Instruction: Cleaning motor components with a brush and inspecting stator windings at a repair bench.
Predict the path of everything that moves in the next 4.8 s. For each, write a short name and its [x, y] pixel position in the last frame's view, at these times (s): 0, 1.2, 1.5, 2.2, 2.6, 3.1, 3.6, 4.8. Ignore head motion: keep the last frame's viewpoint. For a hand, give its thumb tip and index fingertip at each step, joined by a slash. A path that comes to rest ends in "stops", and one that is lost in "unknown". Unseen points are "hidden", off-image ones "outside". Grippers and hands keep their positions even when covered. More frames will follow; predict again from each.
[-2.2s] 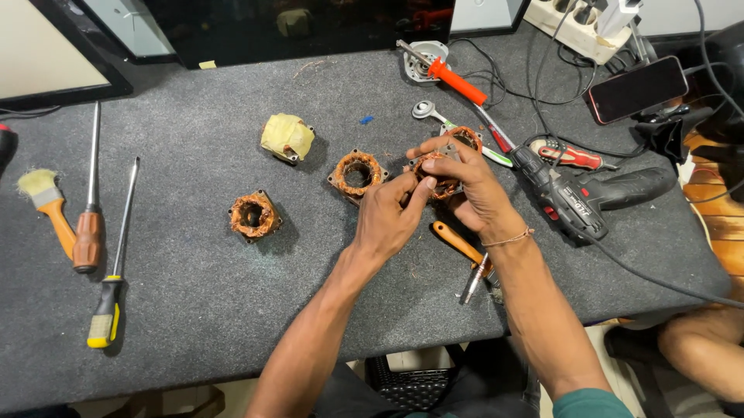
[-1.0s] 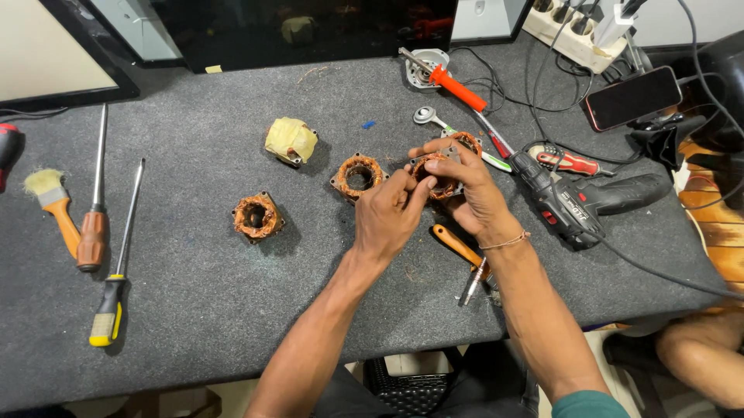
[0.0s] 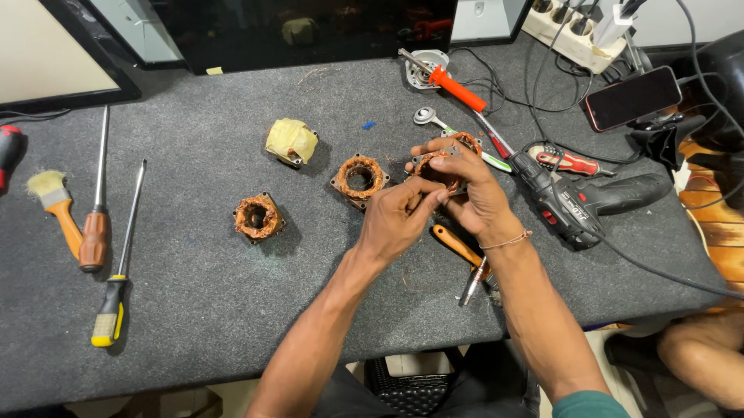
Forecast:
copper-wound motor stator: [439, 174] [438, 172] [439, 170] [442, 170] [434, 178] [430, 195] [437, 186] [449, 170]
left hand: [442, 192]/[443, 195] [446, 197]/[444, 194] [445, 194]/[442, 189] [407, 167]/[431, 181] [398, 160]/[418, 186] [409, 182]/[396, 216] [412, 174]/[404, 206] [419, 181]/[418, 172]
right hand: [431, 167]/[428, 148] [429, 165]/[426, 148] [434, 163]/[429, 147] [438, 159]/[434, 142] [432, 168]/[423, 153] [417, 181]/[402, 163] [437, 152]/[430, 162] [459, 139]/[448, 145]

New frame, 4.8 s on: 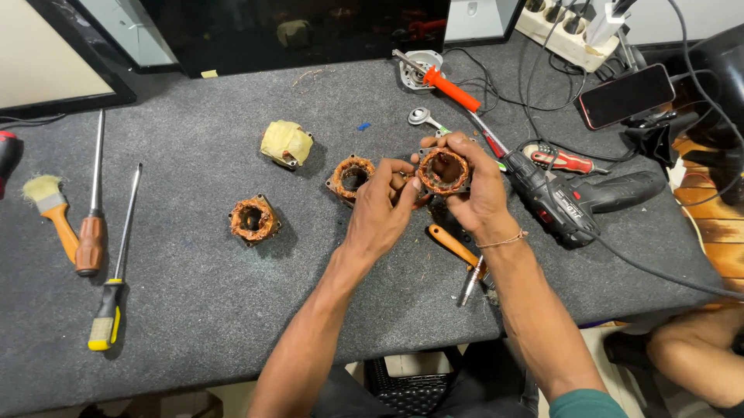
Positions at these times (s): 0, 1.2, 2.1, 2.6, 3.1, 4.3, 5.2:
left hand: [413, 181]/[412, 173] [415, 183]/[417, 177] [413, 187]/[417, 186] [412, 187]/[416, 187] stops
right hand: [452, 139]/[441, 145] [464, 130]/[440, 141] [459, 137]/[435, 143] [457, 139]/[432, 145] [452, 142]/[429, 148] [460, 130]/[432, 140] [467, 126]/[445, 135]

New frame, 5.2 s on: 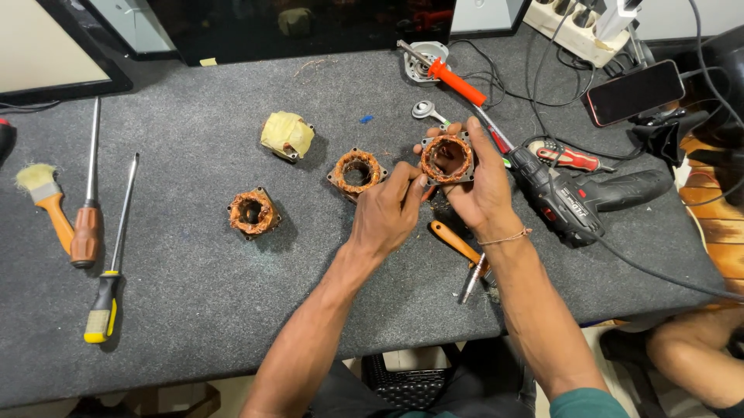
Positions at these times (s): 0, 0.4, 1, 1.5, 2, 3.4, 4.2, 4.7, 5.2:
copper-wound motor stator: [446, 159] [443, 162] [439, 162] [421, 171] [418, 188] [450, 147] [418, 174] [412, 197] [449, 169]
metal rotor with shaft: [478, 273] [478, 273] [478, 273] [478, 273] [478, 273] [478, 273] [462, 280] [443, 270] [438, 238]
left hand: [418, 180]/[420, 188] [417, 180]/[421, 186] [422, 189]/[421, 185] [440, 204]/[441, 211] [424, 178]/[422, 184] [437, 194]/[437, 187] [428, 187]/[427, 196] [407, 176]/[407, 183] [408, 163]/[411, 162]
right hand: [473, 121]/[451, 130] [467, 124]/[445, 134] [465, 127]/[442, 136] [432, 139]/[417, 149] [414, 153]/[394, 166] [486, 126]/[462, 120] [425, 152]/[412, 153] [423, 154]/[400, 172] [465, 129]/[437, 143]

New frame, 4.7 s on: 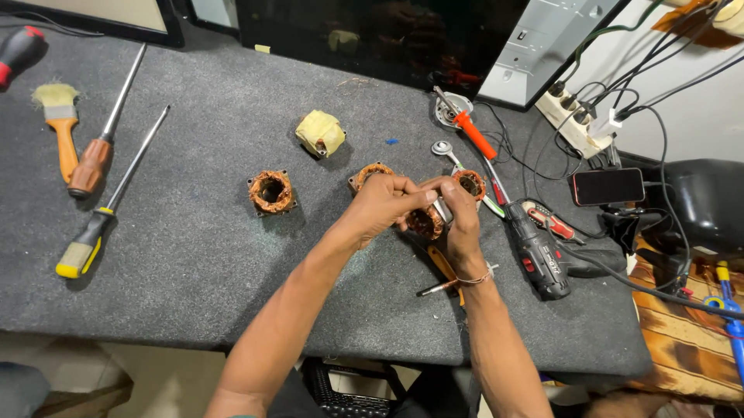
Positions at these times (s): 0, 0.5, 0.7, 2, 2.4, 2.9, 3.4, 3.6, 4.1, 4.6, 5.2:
copper-wound motor stator: [428, 217] [458, 204] [466, 197] [472, 195] [464, 195] [469, 195] [454, 188] [449, 188] [454, 183] [466, 179] [463, 181]
metal rotor with shaft: [449, 284] [448, 256] [466, 243] stops
left hand: [430, 198]/[426, 204] [431, 188]/[432, 188] [433, 200]/[441, 177] [467, 260]/[469, 239] [460, 242]/[463, 234] [453, 234]/[461, 239] [446, 219]/[444, 225] [442, 214]/[441, 222] [446, 211]/[450, 213] [452, 221]/[463, 206] [450, 221]/[459, 214]
right hand: [448, 182]/[421, 194] [480, 174]/[454, 179] [490, 175]/[466, 174] [499, 173]/[473, 172] [490, 172]/[467, 170] [490, 180]/[469, 176] [445, 190]/[439, 166] [442, 203]/[437, 160] [454, 194]/[451, 154] [468, 190]/[466, 148] [461, 191]/[465, 150]

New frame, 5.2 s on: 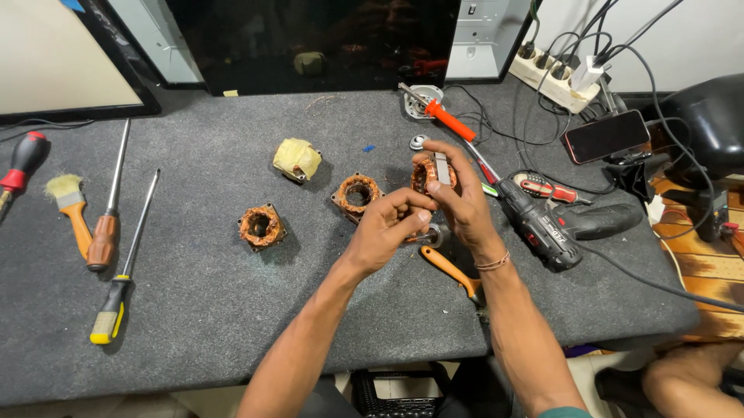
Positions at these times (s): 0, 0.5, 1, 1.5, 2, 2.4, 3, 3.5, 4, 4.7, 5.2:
copper-wound motor stator: [432, 173] [432, 177] [424, 180] [422, 182] stops
left hand: [428, 216]/[437, 206] [433, 222]/[441, 218] [429, 216]/[434, 216] [430, 221]/[432, 225] [429, 224]/[431, 230] [431, 225]/[433, 231] [430, 224]/[434, 228] [429, 223]/[434, 227] [429, 221]/[433, 227] stops
right hand: [431, 184]/[429, 142] [423, 188]/[421, 147] [418, 186]/[411, 151] [415, 188]/[405, 157] [414, 189]/[403, 160] stops

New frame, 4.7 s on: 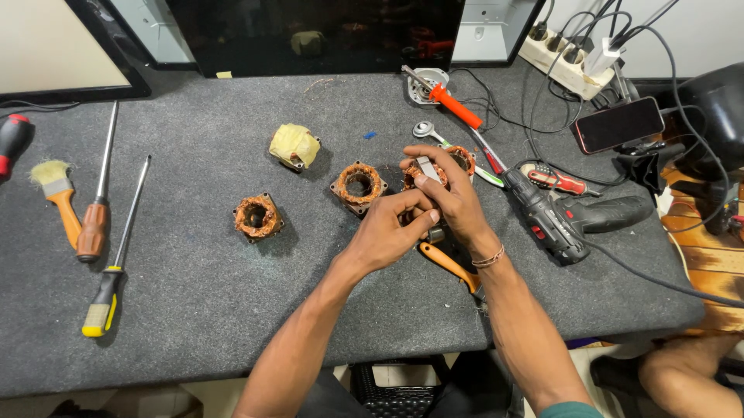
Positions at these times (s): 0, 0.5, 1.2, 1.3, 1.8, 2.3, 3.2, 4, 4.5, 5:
copper-wound motor stator: [424, 174] [422, 174] [421, 173] [421, 173] [421, 174] [421, 174] [422, 175] [422, 175] [419, 180] [414, 193]
left hand: [433, 215]/[436, 220] [429, 215]/[432, 221] [427, 213]/[430, 221] [427, 213]/[429, 222] [428, 214]/[430, 220] [428, 213]/[431, 221] [429, 214]/[431, 221] [431, 213]/[436, 219] [426, 208]/[429, 216] [422, 205]/[416, 214]
right hand: [417, 180]/[405, 150] [414, 179]/[402, 150] [412, 179]/[403, 151] [413, 178]/[403, 151] [413, 178]/[403, 150] [413, 178]/[403, 151] [412, 179]/[402, 152] [415, 177]/[404, 152] [415, 172]/[401, 155] [412, 172]/[394, 165]

